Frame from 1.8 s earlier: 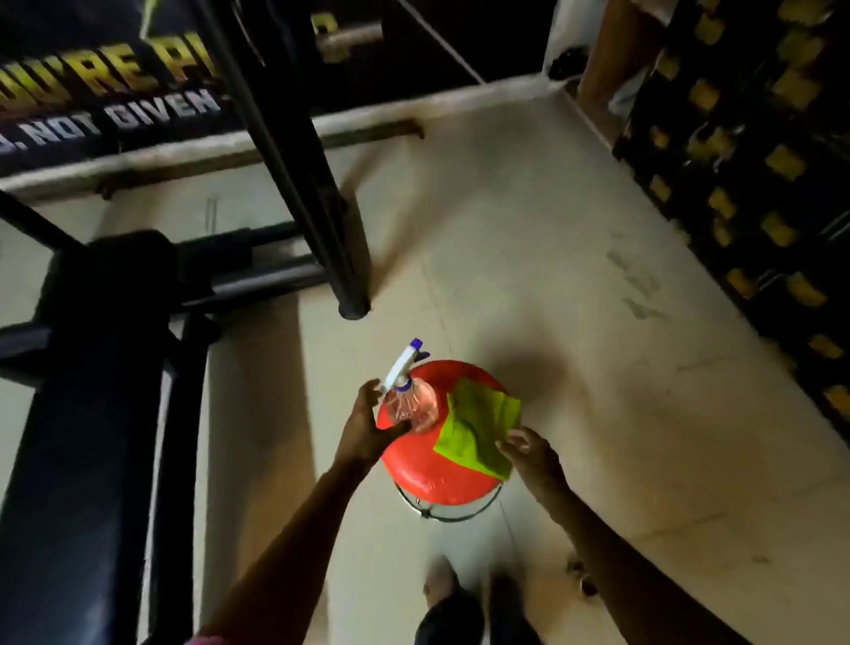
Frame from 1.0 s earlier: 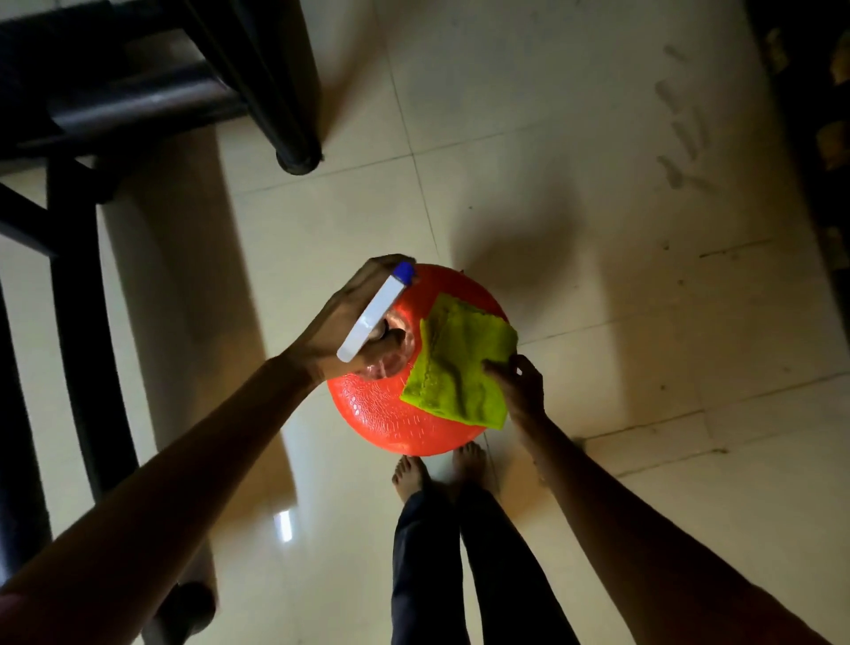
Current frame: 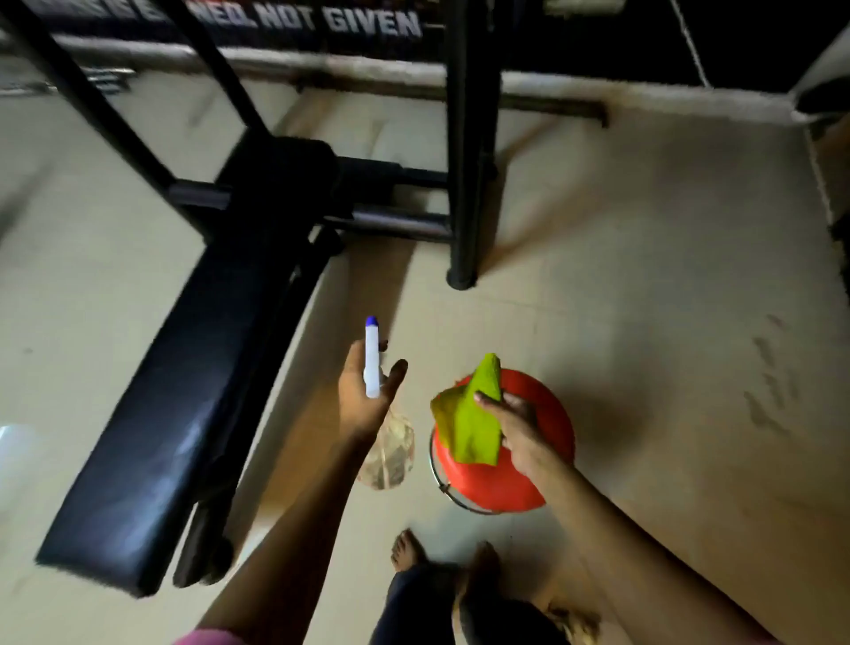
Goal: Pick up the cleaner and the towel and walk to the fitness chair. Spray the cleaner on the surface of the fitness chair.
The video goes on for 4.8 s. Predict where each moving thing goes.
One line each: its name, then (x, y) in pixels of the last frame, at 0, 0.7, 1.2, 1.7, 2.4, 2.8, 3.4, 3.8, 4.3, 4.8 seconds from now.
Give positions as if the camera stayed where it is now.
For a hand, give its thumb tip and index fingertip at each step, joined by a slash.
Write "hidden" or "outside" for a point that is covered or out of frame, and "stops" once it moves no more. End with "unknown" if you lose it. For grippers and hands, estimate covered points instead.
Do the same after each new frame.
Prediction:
clear spray bottle with white and blue nozzle: (382, 426) (137, 372) (150, 340) (165, 331) (167, 408) (192, 511) (212, 473) (246, 415) (221, 372) (181, 309)
lime green towel: (470, 415) (219, 330) (210, 316) (236, 310) (226, 301) (226, 301) (226, 301) (226, 301) (226, 301) (232, 284)
left hand: (409, 360)/(391, 342) (117, 320)/(102, 329) (125, 316)/(112, 325) (140, 313)/(128, 320) (103, 385)/(94, 411) (139, 484)/(139, 497) (170, 437)/(172, 451) (209, 377)/(209, 390) (192, 337)/(190, 346) (160, 283)/(145, 280)
right hand: (472, 397)/(471, 398) (201, 312)/(211, 315) (199, 301)/(202, 302) (236, 288)/(238, 279) (173, 350)/(165, 338) (197, 420)/(166, 395) (204, 408)/(179, 378) (200, 362)/(206, 341) (228, 295)/(237, 271) (237, 272)/(248, 267)

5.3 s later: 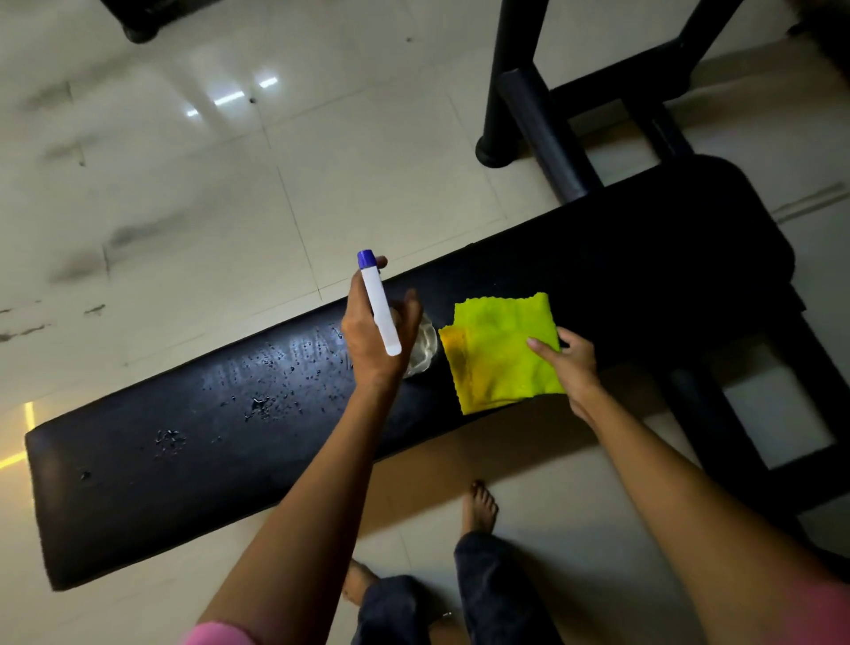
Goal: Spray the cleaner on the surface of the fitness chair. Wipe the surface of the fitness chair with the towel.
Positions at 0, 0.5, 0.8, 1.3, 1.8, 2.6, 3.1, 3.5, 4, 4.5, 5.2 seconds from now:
lime green towel: (502, 351) (499, 370) (496, 432) (163, 538) (5, 534) (58, 468) (60, 447) (53, 460) (58, 486) (97, 477) (177, 414)
left hand: (405, 292)/(382, 260) (417, 411)/(413, 427) (462, 423)/(488, 427) (162, 527)/(148, 525) (3, 523)/outside (79, 462)/(46, 447) (89, 420)/(50, 412) (89, 447)/(44, 434) (86, 473)/(48, 456) (136, 446)/(90, 439) (220, 405)/(194, 380)
right hand: (525, 345)/(540, 336) (520, 370)/(526, 366) (509, 426)/(511, 414) (284, 513)/(303, 507) (147, 503)/(174, 457) (173, 456)/(184, 417) (184, 455)/(187, 418) (182, 456)/(184, 418) (183, 456)/(185, 418) (227, 432)/(238, 388) (268, 409)/(279, 365)

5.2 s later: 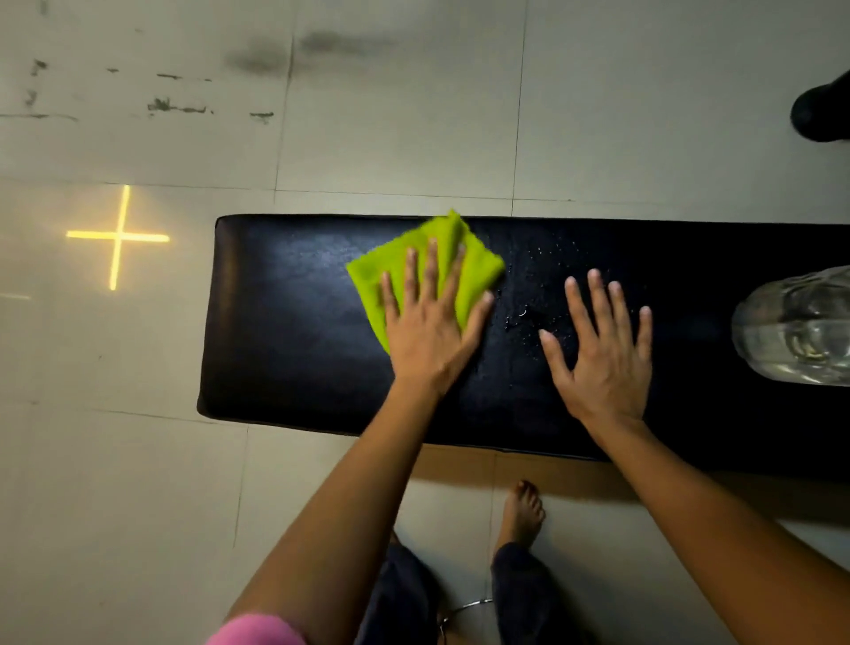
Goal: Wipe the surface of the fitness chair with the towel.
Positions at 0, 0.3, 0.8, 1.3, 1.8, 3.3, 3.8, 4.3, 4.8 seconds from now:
lime green towel: (425, 282) (371, 257) (403, 267) (424, 338) (431, 349) (548, 314) (550, 338) (623, 336) (643, 361)
left hand: (484, 296)/(455, 247) (432, 249)/(390, 210) (469, 262)/(422, 219) (495, 337)/(454, 279) (486, 343)/(445, 293) (431, 291)/(402, 253) (443, 295)/(410, 254) (505, 292)/(482, 248) (509, 306)/(487, 257)
right hand: (547, 331)/(578, 279) (545, 332)/(579, 279) (548, 331)/(576, 279) (553, 333)/(575, 281) (613, 359)/(641, 299) (545, 324)/(565, 270) (507, 345)/(525, 288) (575, 334)/(605, 278) (593, 363)/(630, 309)

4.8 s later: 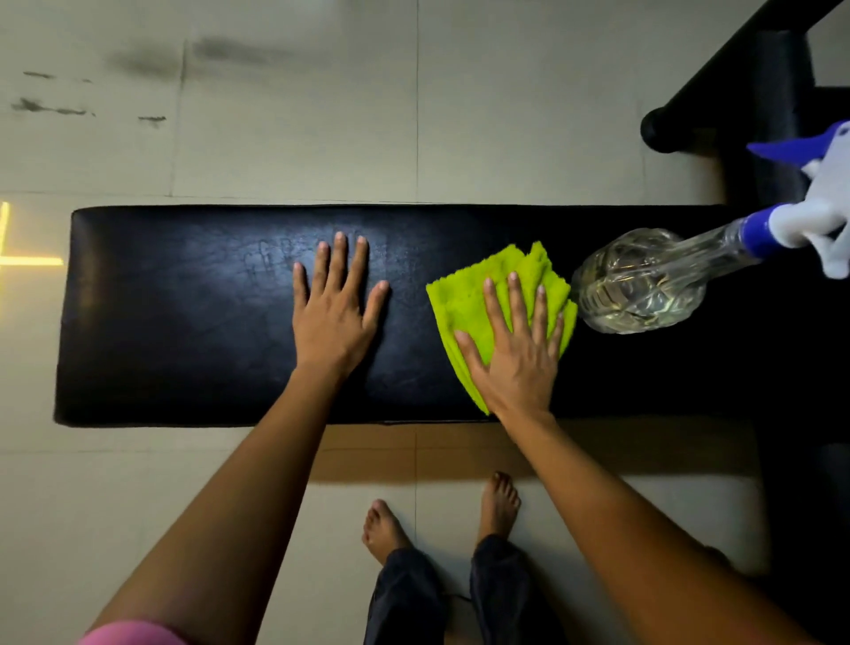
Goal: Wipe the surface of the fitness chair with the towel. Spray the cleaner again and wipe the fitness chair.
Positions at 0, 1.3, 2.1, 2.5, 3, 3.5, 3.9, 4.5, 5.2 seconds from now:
clear spray bottle with white and blue nozzle: (691, 261) (691, 261) (691, 261) (691, 261) (687, 260) (712, 291) (622, 443) (718, 461) (839, 411)
left hand: (380, 282)/(358, 238) (406, 293)/(381, 250) (407, 283)/(383, 243) (644, 330)/(607, 229) (848, 277)/(802, 133) outside (731, 360)/(714, 349) outside outside
right hand: (458, 328)/(489, 280) (457, 310)/(483, 262) (468, 332)/(489, 283) (572, 400)/(580, 373) (720, 375)/(769, 326) (801, 365)/outside (783, 371)/(842, 311) outside outside

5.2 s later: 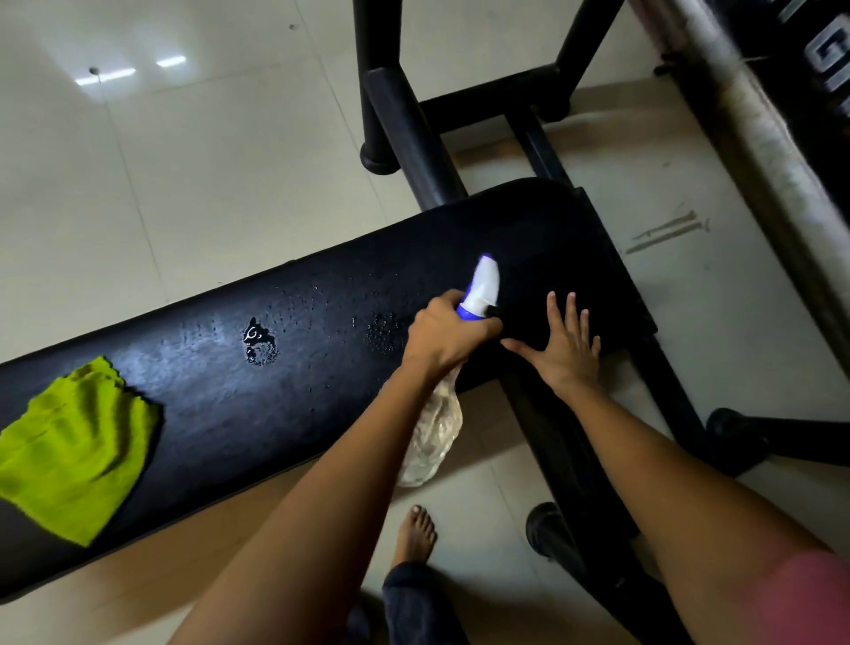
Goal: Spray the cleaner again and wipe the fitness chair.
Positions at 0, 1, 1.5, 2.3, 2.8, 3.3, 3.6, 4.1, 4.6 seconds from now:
clear spray bottle with white and blue nozzle: (441, 399) outside outside outside outside outside outside outside hidden
lime green towel: (77, 450) (77, 450) (77, 450) (77, 450) (87, 444) (167, 413) (172, 365) (189, 357) (188, 360)
left hand: (502, 319)/(480, 305) outside outside outside (156, 432)/(153, 422) (202, 368)/(174, 349) (208, 309)/(157, 302) (240, 322)/(195, 298) (241, 335)/(204, 304)
right hand: (504, 338)/(555, 291) outside outside outside (280, 398)/(297, 348) (325, 354)/(340, 314) (334, 351)/(342, 309) (338, 351)/(344, 311) (342, 353)/(344, 310)

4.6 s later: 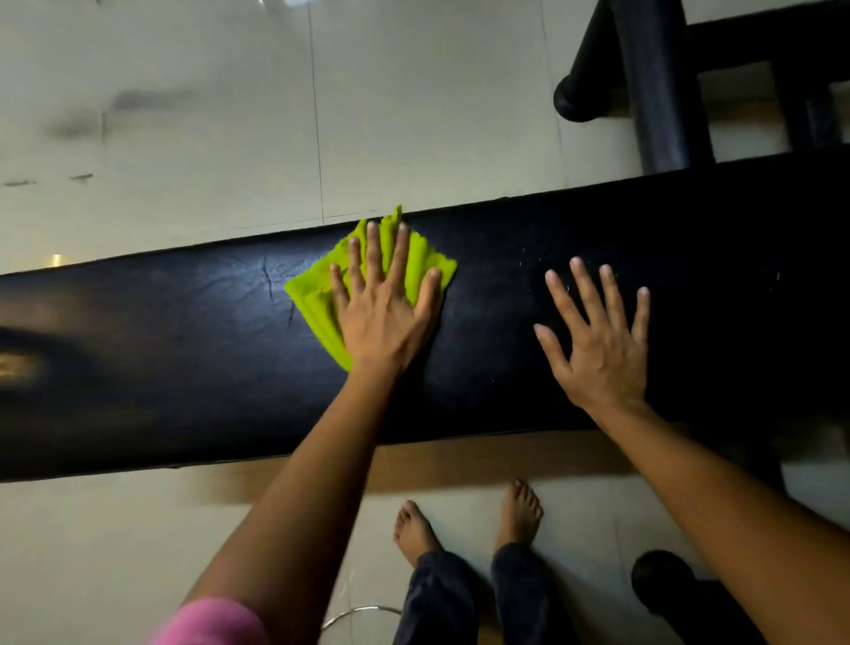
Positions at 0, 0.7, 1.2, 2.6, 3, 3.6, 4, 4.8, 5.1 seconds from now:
lime green towel: (369, 286) (522, 269) (506, 237) (533, 328) (663, 327) (680, 302) (669, 256) (715, 263) (758, 231)
left hand: (434, 273)/(400, 227) (599, 249)/(556, 204) (580, 204)/(536, 170) (586, 339)/(556, 286) (710, 356)/(688, 299) (574, 234)/(533, 200) (558, 258)/(525, 218) (590, 223)/(574, 188) (624, 221)/(601, 182)
right hand: (540, 324)/(553, 272) (748, 282)/(773, 227) (755, 290)/(783, 234) (810, 301)/(838, 241) (831, 306)/outside (763, 292)/(788, 239) (617, 256)/(652, 200) (671, 268)/(695, 213) (731, 238)/(748, 193)

